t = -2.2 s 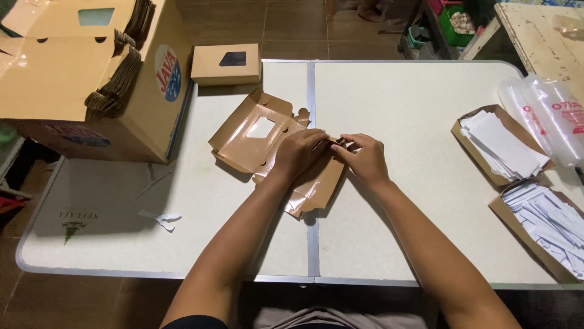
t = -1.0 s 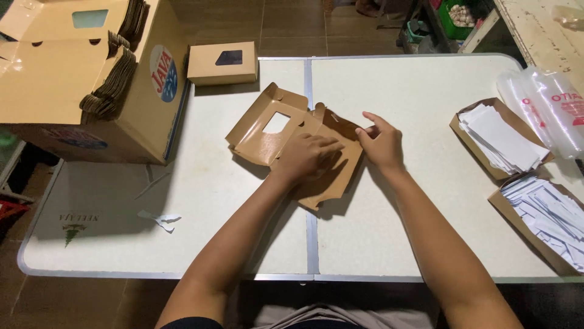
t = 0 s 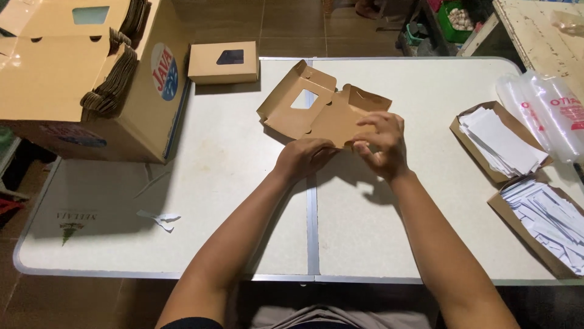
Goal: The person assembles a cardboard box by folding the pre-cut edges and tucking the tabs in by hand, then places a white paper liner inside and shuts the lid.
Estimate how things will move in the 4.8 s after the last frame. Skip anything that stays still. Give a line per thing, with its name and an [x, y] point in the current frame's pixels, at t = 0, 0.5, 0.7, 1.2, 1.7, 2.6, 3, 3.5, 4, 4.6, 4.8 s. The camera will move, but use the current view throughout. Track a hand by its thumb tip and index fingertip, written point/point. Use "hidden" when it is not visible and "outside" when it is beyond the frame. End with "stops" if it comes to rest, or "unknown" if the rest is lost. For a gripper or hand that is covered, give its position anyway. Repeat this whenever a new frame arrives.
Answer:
brown cardboard box with window lid: [324, 111] [310, 109] [311, 109] [307, 108] [308, 108] [303, 109] [303, 109] [304, 108] [307, 107] [326, 108] [330, 108]
left hand: [331, 151]/[334, 146] [329, 143]/[328, 142] [325, 139]/[326, 137] [331, 139]/[332, 139] [331, 144]/[332, 144] [329, 139]/[331, 136] [330, 143]/[333, 137] [331, 146]/[337, 138] [329, 148]/[332, 118] [327, 145]/[330, 137] [332, 143]/[329, 119]
right hand: [353, 144]/[355, 143] [345, 154]/[343, 148] [347, 149]/[347, 145] [343, 144]/[346, 143] [337, 151]/[340, 146] [341, 152]/[347, 135] [339, 154]/[344, 147] [339, 151]/[349, 133] [339, 148]/[341, 143] [339, 147]/[341, 139] [341, 142]/[343, 142]

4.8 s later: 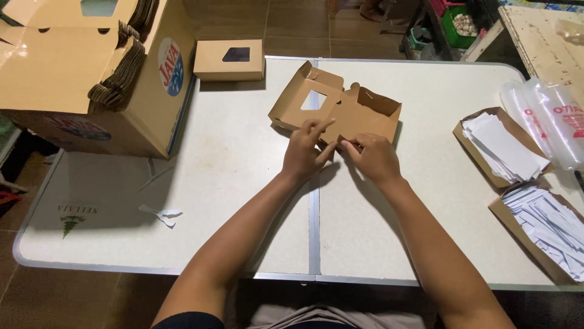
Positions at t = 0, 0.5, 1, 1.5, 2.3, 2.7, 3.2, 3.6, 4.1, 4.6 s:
brown cardboard box with window lid: [335, 109] [339, 110] [335, 111] [348, 103] [353, 105] [356, 106] [356, 104] [347, 105] [348, 109] [339, 111]
left hand: [335, 144]/[334, 120] [309, 119]/[278, 104] [320, 126]/[299, 100] [333, 141]/[336, 126] [332, 140]/[335, 133] [329, 142]/[335, 133] [326, 147]/[335, 133] [327, 146]/[332, 143] [329, 138]/[300, 103] [307, 130]/[293, 96]
right hand: [345, 143]/[347, 143] [345, 139]/[345, 136] [340, 144]/[338, 142] [337, 143]/[337, 143] [336, 142]/[335, 144] [334, 141]/[337, 139] [338, 144]/[337, 138] [332, 144]/[334, 130] [335, 152]/[332, 143] [406, 111]/[408, 102]

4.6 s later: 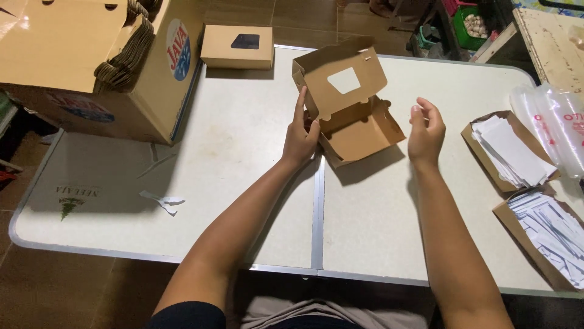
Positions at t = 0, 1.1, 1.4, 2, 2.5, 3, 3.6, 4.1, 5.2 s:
brown cardboard box with window lid: [349, 105] [342, 121] [341, 117] [340, 116] [331, 106] [328, 109] [329, 109] [330, 109] [345, 111]
left hand: [315, 123]/[303, 87] [300, 113]/[298, 88] [300, 106]/[289, 72] [323, 135]/[332, 123] [353, 140]/[348, 120] [341, 141]/[337, 141] [343, 142]/[338, 143] [344, 140]/[337, 139] [353, 157]/[352, 141]
right hand: [416, 109]/[419, 100] [370, 132]/[363, 146] [376, 125]/[368, 137] [380, 116]/[378, 130] [364, 127]/[359, 131] [350, 140]/[351, 128] [348, 141]/[350, 130] [343, 140]/[349, 132] [397, 115]/[404, 107]

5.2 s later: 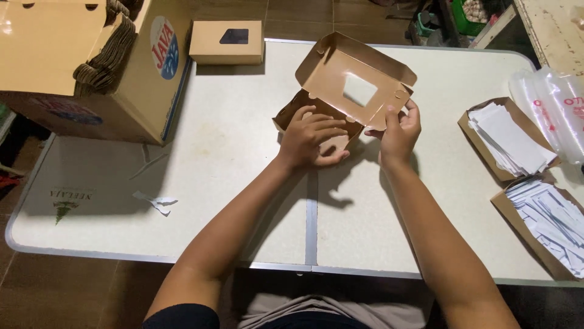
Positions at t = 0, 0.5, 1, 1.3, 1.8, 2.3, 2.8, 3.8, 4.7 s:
brown cardboard box with window lid: [338, 105] [352, 90] [322, 99] [311, 101] [305, 108] [308, 107] [305, 106] [306, 104] [342, 116]
left hand: [346, 152]/[344, 136] [341, 148]/[347, 145] [332, 123]/[330, 129] [336, 132]/[326, 140] [333, 134]/[332, 136] [332, 131]/[332, 137] [330, 129]/[323, 139] [331, 128]/[329, 140] [298, 107]/[293, 105]
right hand: [390, 107]/[398, 99] [398, 102]/[402, 99] [349, 126]/[347, 122] [347, 124]/[348, 121] [342, 126]/[346, 123] [339, 131]/[344, 127] [342, 130]/[342, 122] [337, 133]/[347, 111] [353, 134]/[353, 133]

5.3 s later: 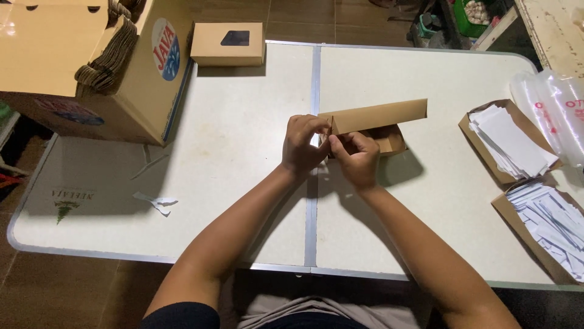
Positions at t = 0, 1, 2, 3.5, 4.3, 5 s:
brown cardboard box with window lid: [370, 128] [370, 121] [371, 122] [358, 109] [346, 105] [349, 111]
left hand: [334, 132]/[330, 127] [333, 133]/[333, 126] [336, 132]/[336, 128] [326, 133]/[320, 102] [315, 123]/[291, 89] [318, 125]/[296, 90]
right hand: [327, 137]/[335, 145] [342, 129]/[348, 138] [341, 129]/[344, 136] [341, 129]/[348, 139] [318, 155]/[331, 150] [469, 127]/[487, 110]

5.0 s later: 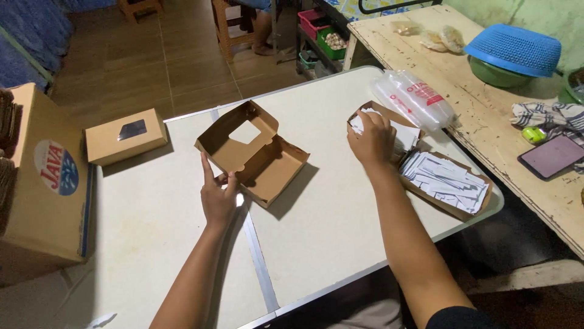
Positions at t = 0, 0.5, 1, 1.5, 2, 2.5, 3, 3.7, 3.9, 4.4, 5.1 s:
white paper liner: hidden [387, 126] [370, 121] [332, 128] [269, 184] [270, 187] [279, 185] stops
right hand: [352, 130]/[358, 113] [369, 132]/[367, 129] [375, 112]/[377, 120] [349, 116]/[342, 121] [258, 199]/[267, 197] [267, 193]/[271, 182] [407, 157]/[406, 151] [446, 180]/[443, 176] [444, 183]/[443, 179] [448, 180]/[446, 175] [300, 173]/[297, 175]

